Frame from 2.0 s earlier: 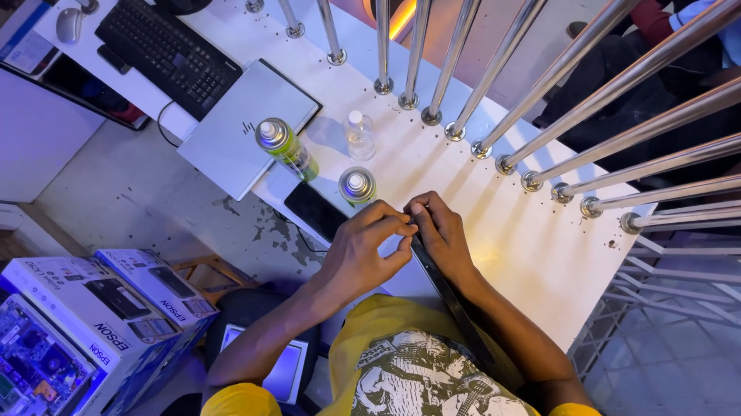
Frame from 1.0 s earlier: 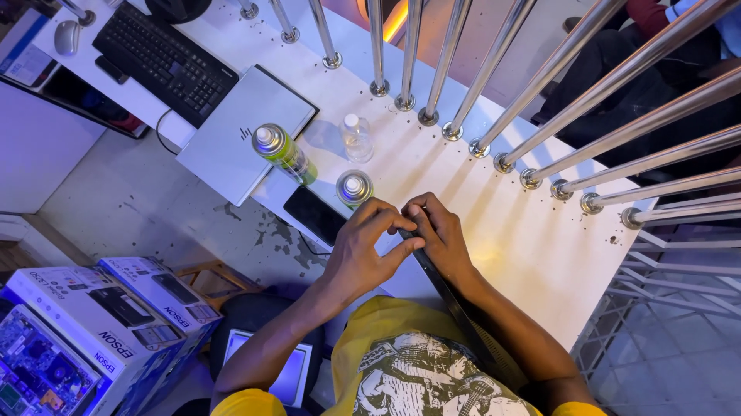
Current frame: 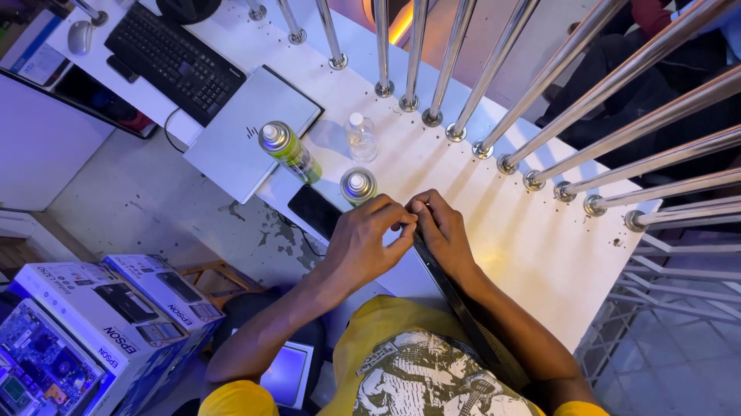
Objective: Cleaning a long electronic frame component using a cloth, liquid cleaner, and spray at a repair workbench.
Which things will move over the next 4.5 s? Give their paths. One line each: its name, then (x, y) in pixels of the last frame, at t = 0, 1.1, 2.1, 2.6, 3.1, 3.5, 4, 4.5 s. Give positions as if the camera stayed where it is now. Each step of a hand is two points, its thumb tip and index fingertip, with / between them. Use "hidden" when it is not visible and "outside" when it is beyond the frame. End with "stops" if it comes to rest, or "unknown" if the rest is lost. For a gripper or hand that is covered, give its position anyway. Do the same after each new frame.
green aerosol spray can: (360, 187) (360, 187) (386, 183) (383, 209) (369, 195) (367, 186) (387, 190) (394, 187)
grey cleaning cloth: hidden hidden (424, 181) (432, 195) (496, 186) (475, 188) (453, 166) (445, 182)
left hand: (408, 222)/(408, 228) (390, 209)/(394, 205) (398, 193)/(408, 147) (411, 195)/(410, 141) (366, 155)/(377, 105) (402, 183)/(384, 132) (440, 173)/(452, 135) (447, 192)/(455, 151)
right hand: (415, 200)/(406, 209) (416, 203)/(407, 208) (430, 155)/(427, 166) (446, 165)/(447, 134) (543, 190)/(568, 169) (491, 159)/(476, 148) (478, 131)/(456, 135) (469, 147)/(443, 143)

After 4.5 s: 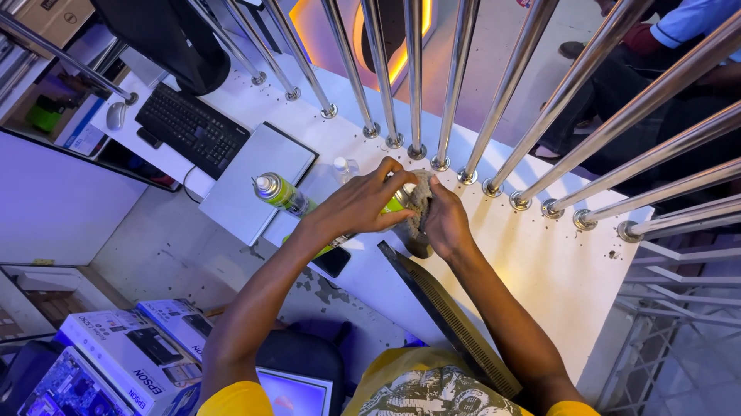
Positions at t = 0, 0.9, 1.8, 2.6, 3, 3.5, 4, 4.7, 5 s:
green aerosol spray can: (361, 220) (354, 216) (336, 226) (350, 231) stops
grey cleaning cloth: (417, 210) (415, 211) (384, 237) (379, 239) (413, 235) (412, 248) (411, 256) (441, 237) (446, 235)
black flat monitor frame: (446, 315) (446, 315) (448, 322) (450, 324) (440, 318) (449, 317) (448, 320) (492, 322) (495, 323)
left hand: (412, 219)/(415, 183) (394, 203)/(390, 154) (352, 218)/(319, 206) (347, 252)/(312, 239) (508, 368)/(508, 341) (505, 346)/(499, 336) (498, 345)/(505, 339) (494, 338)/(508, 337) (494, 334)/(511, 334)
right hand: (433, 177)/(412, 175) (447, 177)/(429, 173) (385, 242)/(387, 235) (368, 238)/(373, 244) (409, 221)/(405, 220) (423, 255)/(414, 252) (423, 279)/(409, 264) (445, 224)/(430, 221) (453, 246)/(439, 257)

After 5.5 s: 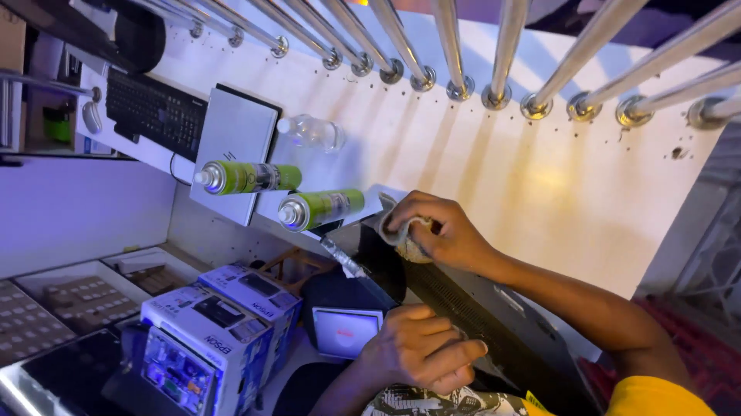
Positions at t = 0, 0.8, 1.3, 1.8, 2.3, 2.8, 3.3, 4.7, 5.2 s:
grey cleaning cloth: (403, 232) (360, 237) (310, 267) (340, 256) (321, 267) (337, 261) (330, 244) (325, 241) (317, 238)
black flat monitor frame: (469, 318) (474, 337) (418, 349) (401, 335) (391, 332) (385, 323) (378, 316) (372, 311) (369, 314)
left hand: (468, 348)/(480, 344) (468, 361)/(475, 360) (468, 363)/(460, 373) (465, 351)/(457, 354) (459, 353)/(447, 357) (457, 358)/(442, 361) (458, 357)/(436, 361) (452, 363)/(432, 365) (450, 366)/(429, 365)
right hand: (414, 223)/(390, 230) (353, 271)/(343, 267) (321, 269)/(312, 275) (347, 270)/(353, 280) (336, 294)/(330, 289) (345, 281)/(348, 283) (328, 260)/(333, 265) (303, 247)/(317, 251) (298, 239)/(309, 247)

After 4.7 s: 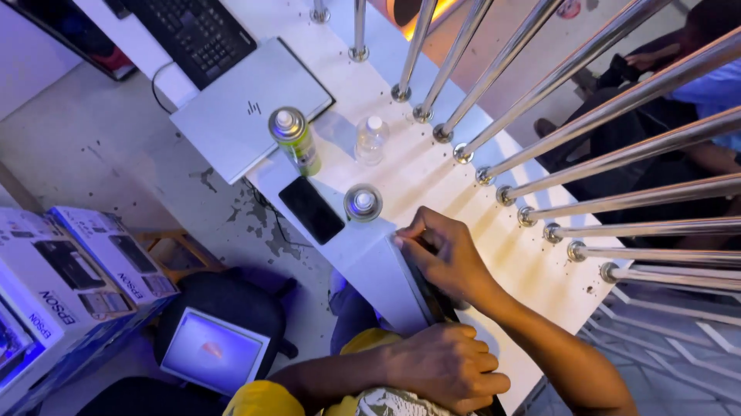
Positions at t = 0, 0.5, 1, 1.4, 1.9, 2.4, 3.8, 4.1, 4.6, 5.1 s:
grey cleaning cloth: (424, 240) (418, 235) (421, 252) (430, 269) (421, 257) (445, 269) (416, 228) (445, 265) (404, 199) (468, 241)
black flat monitor frame: (443, 318) (442, 319) (443, 322) (442, 323) (445, 319) (454, 321) (457, 325) (456, 325) (452, 315) (450, 314)
left hand: (495, 384)/(477, 382) (493, 385)/(474, 381) (497, 390)/(479, 380) (497, 387)/(482, 379) (497, 383)/(484, 373) (501, 381)/(494, 371) (524, 412)/(523, 390) (535, 406)/(523, 397) (519, 401)/(514, 380) (515, 400)/(511, 382)
right hand: (395, 237)/(408, 246) (393, 228)/(404, 240) (399, 256)/(414, 266) (410, 279)/(420, 288) (401, 261)/(419, 275) (436, 293)/(442, 292) (411, 242)/(417, 249) (443, 295)/(451, 302) (396, 192)/(401, 198) (500, 236)/(492, 242)

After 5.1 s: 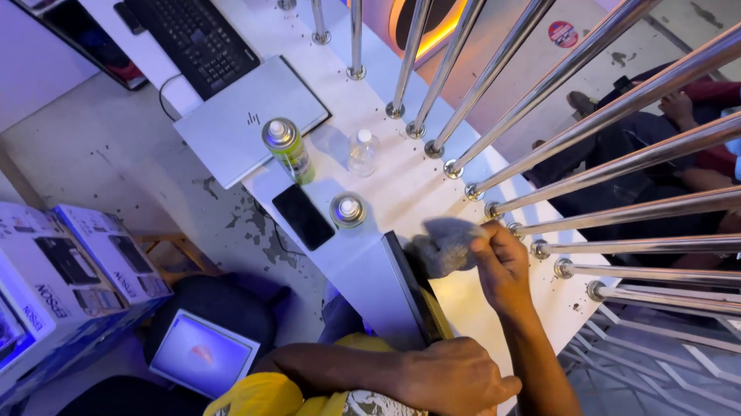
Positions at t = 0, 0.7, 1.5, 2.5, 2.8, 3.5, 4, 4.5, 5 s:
grey cleaning cloth: (447, 248) (428, 281) (406, 243) (426, 275) (396, 227) (408, 229) (483, 294) (499, 333) (468, 329)
black flat monitor frame: (432, 321) (435, 321) (441, 323) (442, 329) (440, 329) (440, 324) (456, 347) (441, 342) (436, 328)
left hand: (492, 408)/(489, 390) (493, 395)/(492, 388) (499, 399)/(495, 385) (502, 401)/(498, 387) (492, 398)/(492, 382) (495, 385)/(494, 374) (495, 383)/(511, 387) (484, 382)/(483, 387) (413, 279)/(429, 287)
right hand: (476, 243)/(470, 250) (441, 304)/(437, 296) (402, 249)/(399, 243) (420, 274)/(435, 281) (387, 220)/(398, 223) (396, 220)/(406, 220) (507, 297)/(504, 301) (494, 385)/(505, 360) (478, 366)/(479, 367)

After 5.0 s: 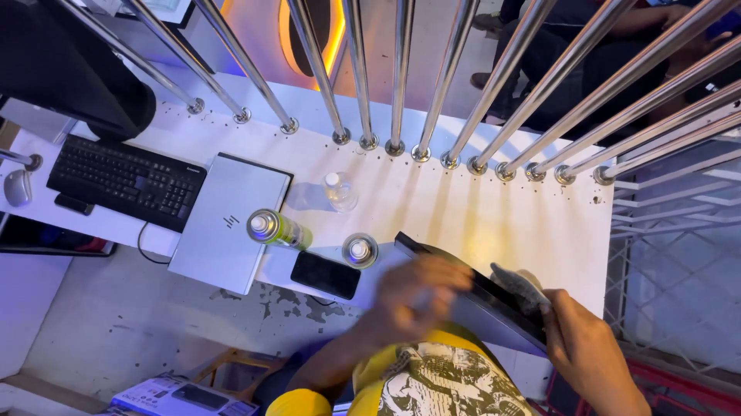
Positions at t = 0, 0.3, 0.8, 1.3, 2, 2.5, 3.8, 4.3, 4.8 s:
grey cleaning cloth: (519, 288) (517, 296) (492, 266) (409, 215) (408, 222) (408, 224) (418, 228) (409, 223) (411, 223)
clear plastic bottle with white cap: (339, 191) (339, 191) (334, 173) (338, 256) (386, 302) (370, 300) (339, 267) (326, 183) (332, 205)
black flat monitor frame: (492, 303) (476, 302) (492, 301) (485, 290) (490, 302) (488, 304) (490, 302) (493, 295) (492, 292)
left hand: (449, 286)/(465, 285) (349, 195)/(315, 169) (347, 172)/(318, 150) (369, 277)/(322, 231) (420, 299)/(398, 262) (402, 291)/(381, 258) (373, 253)/(342, 216) (345, 177)/(306, 157) (347, 198)/(317, 189)
right hand: (546, 314)/(547, 314) (534, 324)/(544, 328) (501, 249)/(505, 265) (428, 196)/(424, 206) (428, 207)/(419, 216) (427, 209)/(420, 220) (437, 220)/(429, 231) (417, 240)/(422, 229) (419, 234)/(425, 231)

